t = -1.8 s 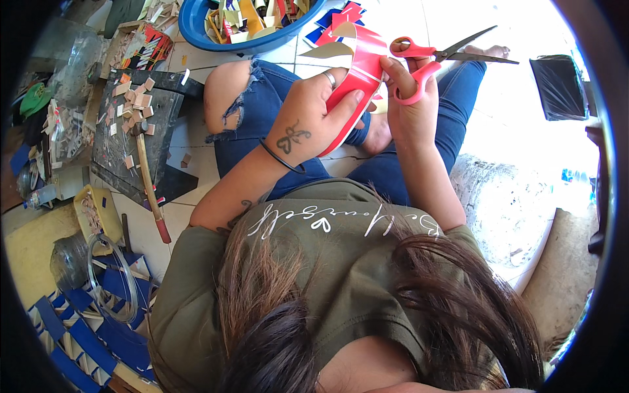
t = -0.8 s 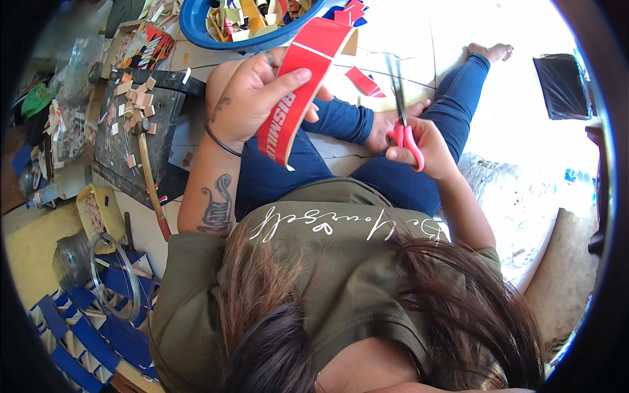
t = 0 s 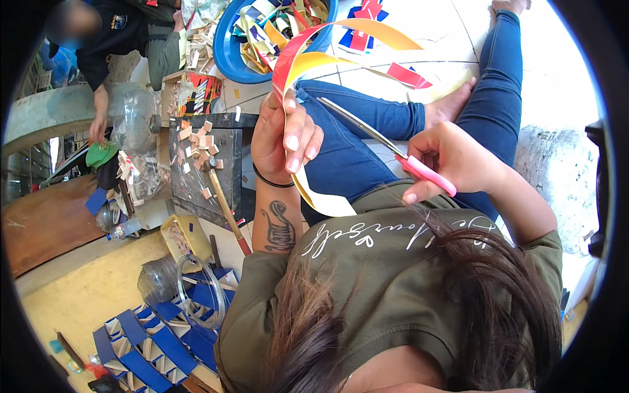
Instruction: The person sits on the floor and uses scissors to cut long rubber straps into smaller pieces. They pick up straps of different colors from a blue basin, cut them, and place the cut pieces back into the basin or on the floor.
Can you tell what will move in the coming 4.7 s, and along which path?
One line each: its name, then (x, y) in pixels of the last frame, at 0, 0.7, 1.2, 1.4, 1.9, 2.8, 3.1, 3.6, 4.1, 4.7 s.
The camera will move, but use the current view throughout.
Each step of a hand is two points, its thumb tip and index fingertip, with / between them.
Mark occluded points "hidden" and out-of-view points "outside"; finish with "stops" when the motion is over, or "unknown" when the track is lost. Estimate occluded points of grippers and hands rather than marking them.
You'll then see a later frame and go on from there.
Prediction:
pink-handled scissors: (401, 155) (410, 143) (409, 143) (414, 134) (422, 139) (429, 130) (429, 129) (419, 120) (421, 116) (412, 112)
red BISMILLAH strip stacked with yellow strip: (288, 113) (298, 106) (300, 112) (309, 115) (343, 105) (354, 102) (356, 103) (350, 115) (351, 115) (349, 125)
left hand: (275, 112)/(283, 104) (280, 105)/(311, 110) (274, 109)/(312, 110) (294, 107)/(323, 101) (340, 103)/(339, 92) (351, 106)/(344, 90) (349, 107)/(353, 101) (350, 104)/(359, 108) stops
right hand: (406, 202)/(423, 179) (410, 186)/(424, 171) (409, 188)/(424, 171) (411, 184)/(416, 162) (423, 179)/(430, 154) (428, 171)/(430, 142) (427, 171)/(433, 139) (423, 165)/(430, 130) (424, 162)/(431, 127) (419, 162)/(432, 128)

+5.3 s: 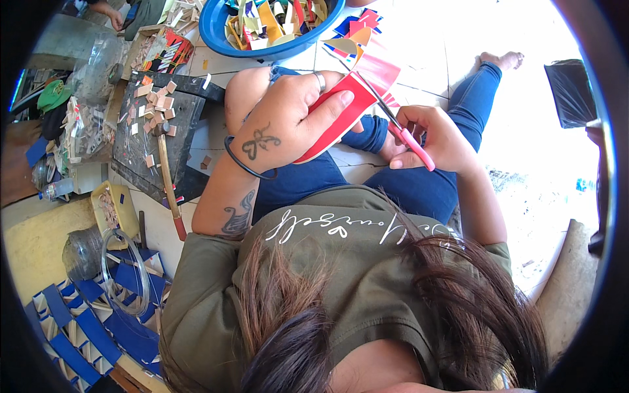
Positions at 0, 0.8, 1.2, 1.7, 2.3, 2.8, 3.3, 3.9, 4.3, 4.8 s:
pink-handled scissors: (392, 120) (390, 116) (390, 117) (388, 116) (388, 112) (392, 102) (428, 101) (428, 85) stops
red BISMILLAH strip stacked with yellow strip: (340, 116) (340, 119) (340, 119) (341, 127) (342, 133) (345, 135) (284, 143) (293, 109) (306, 108) (320, 102)
plain yellow strip: hidden hidden hidden hidden hidden hidden (389, 97) (380, 99) (379, 110) (393, 104)
left hand: (346, 94)/(351, 97) (349, 95)/(353, 104) (349, 96)/(353, 106) (355, 105)/(356, 112) (357, 112)/(359, 120) (362, 109)/(366, 116) (286, 115)/(303, 105) (290, 63)/(313, 56) (307, 63)/(329, 66) (319, 66)/(343, 65)
right hand: (391, 168)/(404, 138) (389, 168)/(401, 135) (387, 167)/(408, 143) (385, 168)/(408, 146) (381, 166)/(405, 147) (379, 156)/(401, 144) (425, 109)/(441, 95) (388, 105)/(393, 99) (404, 101)/(403, 96) (405, 111)/(404, 98)

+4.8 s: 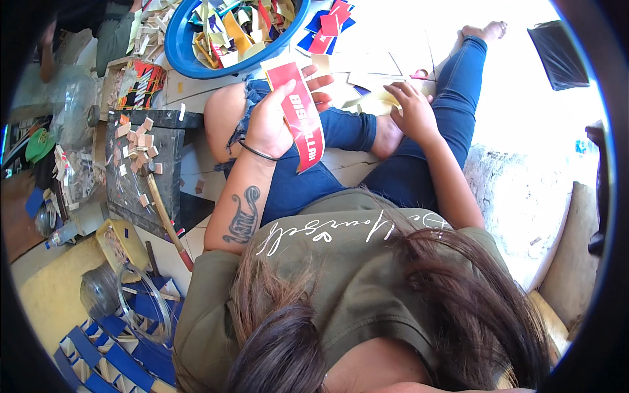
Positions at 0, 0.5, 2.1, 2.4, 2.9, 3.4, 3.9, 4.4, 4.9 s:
pink-handled scissors: (415, 77) (415, 77) (415, 77) (415, 77) (415, 77) (412, 77) (410, 78) (408, 75) (436, 67)
red BISMILLAH strip stacked with yellow strip: (300, 116) (316, 111) (294, 116) (299, 119) (272, 118) (317, 117) (296, 97) (256, 112) (297, 97)
plain yellow strip: (378, 98) hidden (378, 103) (350, 101) (387, 98) stops
plain red strip: hidden hidden hidden hidden (324, 80) (375, 90) (328, 68) (299, 71) (351, 71)
left hand: (292, 78)/(317, 70) (300, 83)/(327, 73) (298, 73)/(314, 74) (306, 81)/(322, 80) (260, 76)/(287, 75) (339, 99)/(339, 93) (315, 75)/(310, 66) (275, 94)/(270, 78) (324, 83)/(317, 63)
right hand: (391, 104)/(389, 90) (337, 112)/(333, 116) (402, 81)/(407, 75) (386, 83)/(381, 74) (326, 66)/(323, 56) (397, 76)/(399, 78) (415, 84)/(421, 76) (411, 76)/(422, 79) (445, 81)/(450, 78)

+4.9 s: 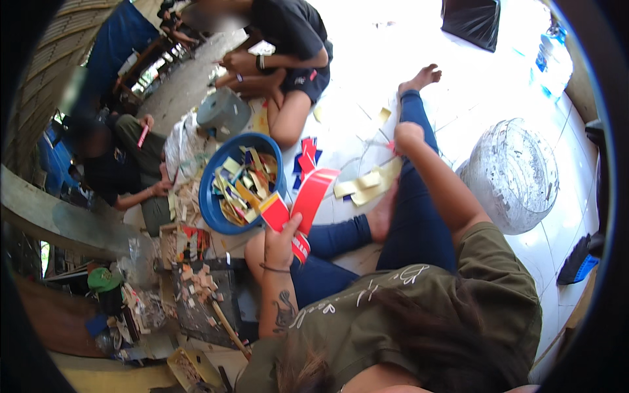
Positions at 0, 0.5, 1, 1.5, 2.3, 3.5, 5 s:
pink-handled scissors: (387, 145) (364, 228) (349, 221) (349, 220) (346, 218) (362, 185) (362, 185)
red BISMILLAH strip stacked with yellow strip: (287, 228) (281, 222) (288, 223) (287, 221) (295, 222) (289, 241) (326, 244)
plain red strip: (311, 198) (311, 201) (323, 216) (319, 217) (324, 220) (299, 218) (332, 228)
short red cut piece: hidden hidden hidden hidden hidden (356, 171) (338, 211)
left hand: (297, 214)/(291, 203) (298, 214)/(292, 205) (308, 223)/(300, 216) (308, 224)/(302, 215) (315, 227)/(307, 216) (295, 222)/(291, 218) (307, 225)/(320, 216)
right hand: (399, 150)/(402, 144) (374, 249)/(370, 245) (359, 246)/(361, 240) (357, 245)/(370, 239) (353, 242)/(366, 238) (361, 187)/(362, 173) (340, 206)/(334, 204)

